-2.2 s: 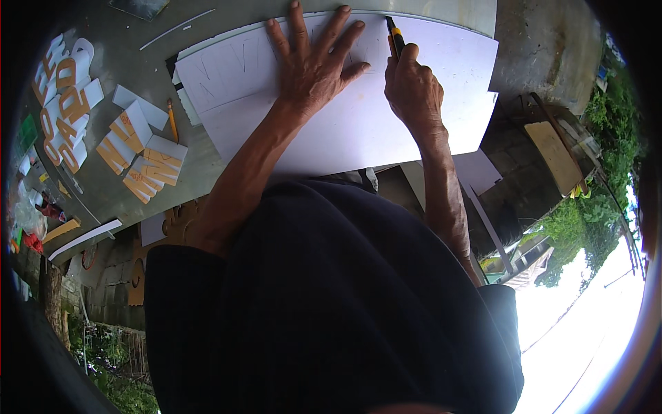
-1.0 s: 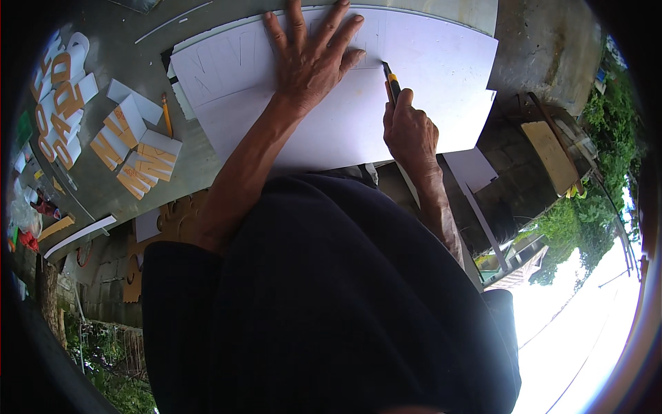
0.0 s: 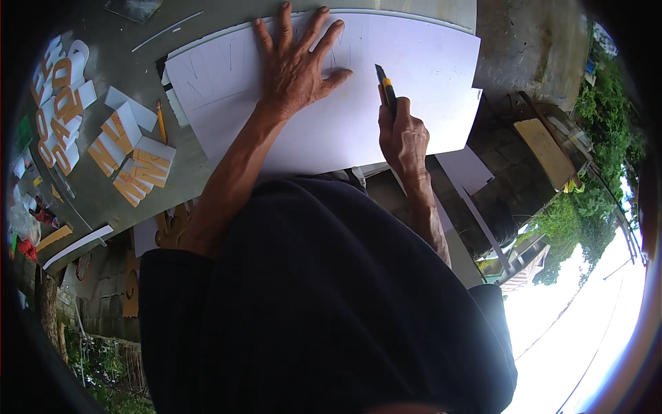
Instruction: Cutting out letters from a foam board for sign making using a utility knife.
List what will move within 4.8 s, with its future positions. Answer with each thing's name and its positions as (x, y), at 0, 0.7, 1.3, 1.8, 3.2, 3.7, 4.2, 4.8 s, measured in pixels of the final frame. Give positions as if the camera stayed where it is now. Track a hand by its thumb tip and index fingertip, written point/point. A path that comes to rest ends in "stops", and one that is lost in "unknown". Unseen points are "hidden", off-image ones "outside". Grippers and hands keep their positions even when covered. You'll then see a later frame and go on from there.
yellow and black utility knife: (388, 91) (377, 34) (375, 72) (375, 90) (459, 48) (470, 41) (468, 43) (489, 26)
large white foam board: (336, 108) (336, 108) (336, 108) (336, 108) (357, 68) (357, 62) (356, 56) (378, 70)
white foam strip with traced letters: hidden hidden hidden hidden (264, 31) outside outside outside
left hand: (352, 69)/(344, 27) (346, 69)/(337, 33) (346, 66)/(335, 34) (347, 64)/(333, 25) outside outside outside (243, 81)/(212, 62)
right hand: (383, 108)/(394, 112) (372, 50)/(385, 56) (371, 91)/(385, 92) (374, 106)/(387, 110) (452, 57)/(465, 49) (457, 46)/(467, 48) (462, 50)/(470, 47) (474, 27)/(477, 32)

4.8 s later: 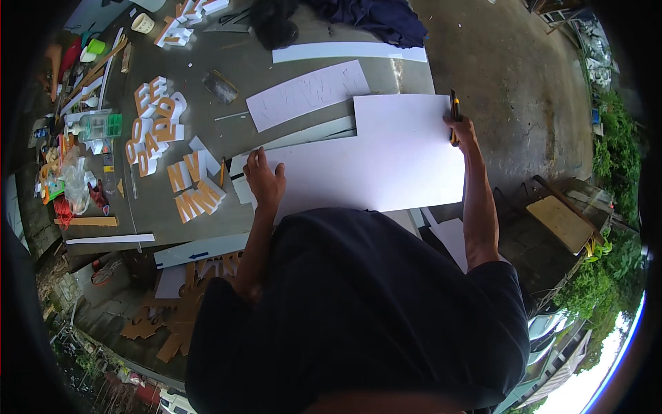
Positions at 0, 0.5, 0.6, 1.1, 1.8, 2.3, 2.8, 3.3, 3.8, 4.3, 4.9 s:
yellow and black utility knife: (455, 114) (521, 139) (528, 168) (541, 222) (509, 49) (210, 133) (175, 188) (204, 185) (219, 182) (270, 177) (275, 169)
large white foam board: (372, 168) (393, 176) (407, 176) (402, 172) (306, 134) (167, 231) (136, 252) (130, 221) (122, 214) stops
white 3D foam letter: hidden hidden hidden hidden hidden hidden (89, 185) (89, 185) (89, 185) (94, 174) (96, 167)
left hand: (279, 167)/(261, 149) (267, 164)/(259, 150) (262, 154)/(258, 139) (288, 109)/(294, 104) (170, 208)/(163, 213) (191, 270)/(191, 261) (138, 283)/(135, 284) (129, 246)/(128, 250) (113, 209)/(105, 212) (102, 174)/(90, 180) (105, 166)/(94, 170)
right hand: (443, 119)/(448, 122) (505, 136)/(506, 137) (530, 147)/(530, 154) (540, 216)/(537, 214) (503, 40)/(492, 33) (186, 135)/(196, 126) (176, 204)/(179, 201) (202, 204)/(209, 200) (215, 198)/(222, 194) (261, 191)/(266, 189) (265, 181)/(272, 180)

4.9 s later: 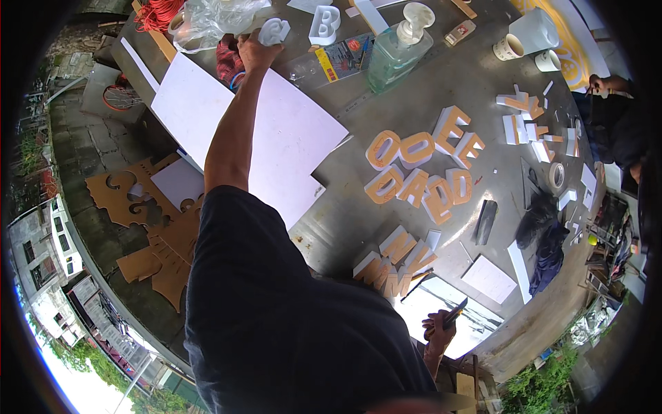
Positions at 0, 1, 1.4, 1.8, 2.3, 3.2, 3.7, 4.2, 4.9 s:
yellow and black utility knife: (453, 316) (452, 312) (451, 308) (450, 312) (450, 315) (419, 337) (457, 339) (473, 336) (468, 338)
white foam strip with traced letters: (489, 279) (489, 279) (489, 279) (489, 279) (489, 279) (489, 279) (489, 279) (492, 274) (476, 313)
white 3D foam letter: (273, 32) (277, 30) (278, 46) (282, 45) (290, 27) (328, 32) stops
left hand: (281, 46)/(264, 30) (283, 46)/(270, 24) (275, 64)/(259, 36) (285, 65)/(269, 37) (302, 39)/(280, 29) (442, 393)/(454, 377) (483, 337)/(504, 332) (454, 261)/(486, 243) (441, 306)/(469, 287)
right hand: (440, 313)/(440, 311) (437, 311)/(437, 309) (436, 307)/(437, 304) (436, 310)/(437, 308) (437, 313)/(437, 311) (411, 334)/(412, 332) (450, 338)/(450, 334) (467, 336)/(466, 332) (463, 338)/(462, 333)

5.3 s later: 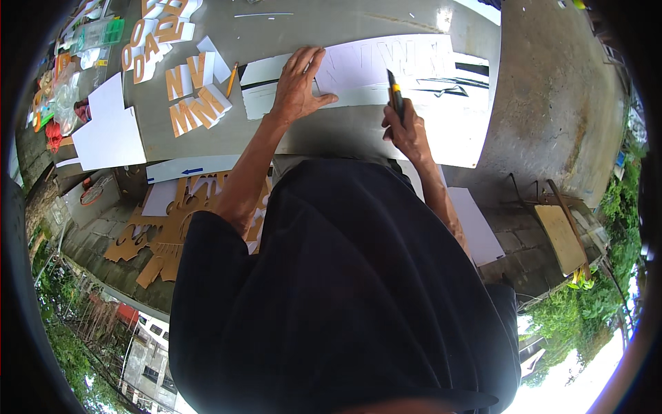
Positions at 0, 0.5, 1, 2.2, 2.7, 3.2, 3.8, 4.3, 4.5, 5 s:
yellow and black utility knife: (397, 98) (372, 87) (359, 71) (357, 73) (359, 85) (363, 105) (365, 117) (366, 118) (366, 118) (374, 92)
left hand: (334, 96)/(323, 48) (338, 101)/(332, 62) stops
right hand: (388, 108)/(393, 109) (362, 101)/(373, 102) (352, 81)/(366, 87) (352, 87)/(366, 90) (355, 101)/(368, 103) (359, 118)/(371, 122) (361, 131)/(372, 133) (362, 131)/(371, 136) (363, 127)/(368, 137) (367, 103)/(377, 111)

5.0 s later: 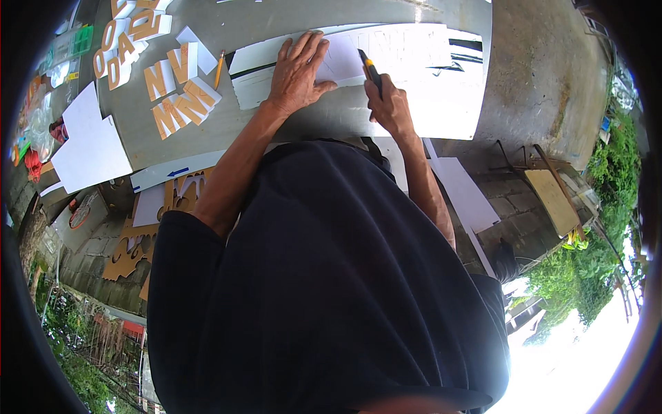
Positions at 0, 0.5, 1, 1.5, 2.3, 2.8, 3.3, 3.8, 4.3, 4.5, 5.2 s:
yellow and black utility knife: (371, 71) (351, 49) (347, 47) (351, 61) (360, 96) (358, 95) (363, 98) (383, 54) (378, 47) (377, 46) (380, 64)
white foam strip with traced letters: (380, 54) (380, 54) (380, 54) (380, 54) (380, 54) (380, 54) (380, 54) (401, 56) stops
small foam piece with traced N: hidden hidden hidden hidden hidden (323, 55) (302, 59) stops
left hand: (333, 81)/(327, 42) (333, 83)/(327, 42) (333, 81)/(325, 46) (336, 82)/(326, 47) (335, 80)/(326, 45) (331, 74)/(319, 41) (339, 70)/(344, 41) (366, 80)/(358, 36) unknown
right hand: (365, 82)/(374, 90) (350, 61)/(360, 66) (346, 67)/(360, 65) (350, 77)/(363, 78) (358, 111)/(370, 112) (357, 111)/(369, 113) (361, 111)/(373, 113) (381, 64)/(392, 71) (377, 59)/(389, 65) (375, 59)/(387, 65) (380, 82)/(390, 83)

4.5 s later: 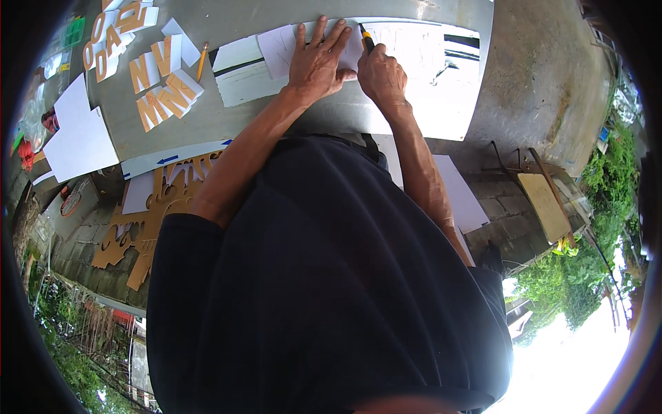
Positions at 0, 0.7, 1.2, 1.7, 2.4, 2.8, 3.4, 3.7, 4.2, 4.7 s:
yellow and black utility knife: (367, 40) (370, 59) (372, 84) (369, 88) (369, 97) (377, 85) (366, 39) (365, 40) (369, 76) (372, 93)
right hand: (363, 54)/(377, 61) (368, 78)/(379, 79) (369, 99)/(379, 102) (366, 104)/(376, 107) (364, 109)/(374, 114) (370, 97)/(380, 103) (363, 52)/(374, 57) (360, 57)/(375, 60) (367, 91)/(378, 95) (369, 105)/(380, 111)

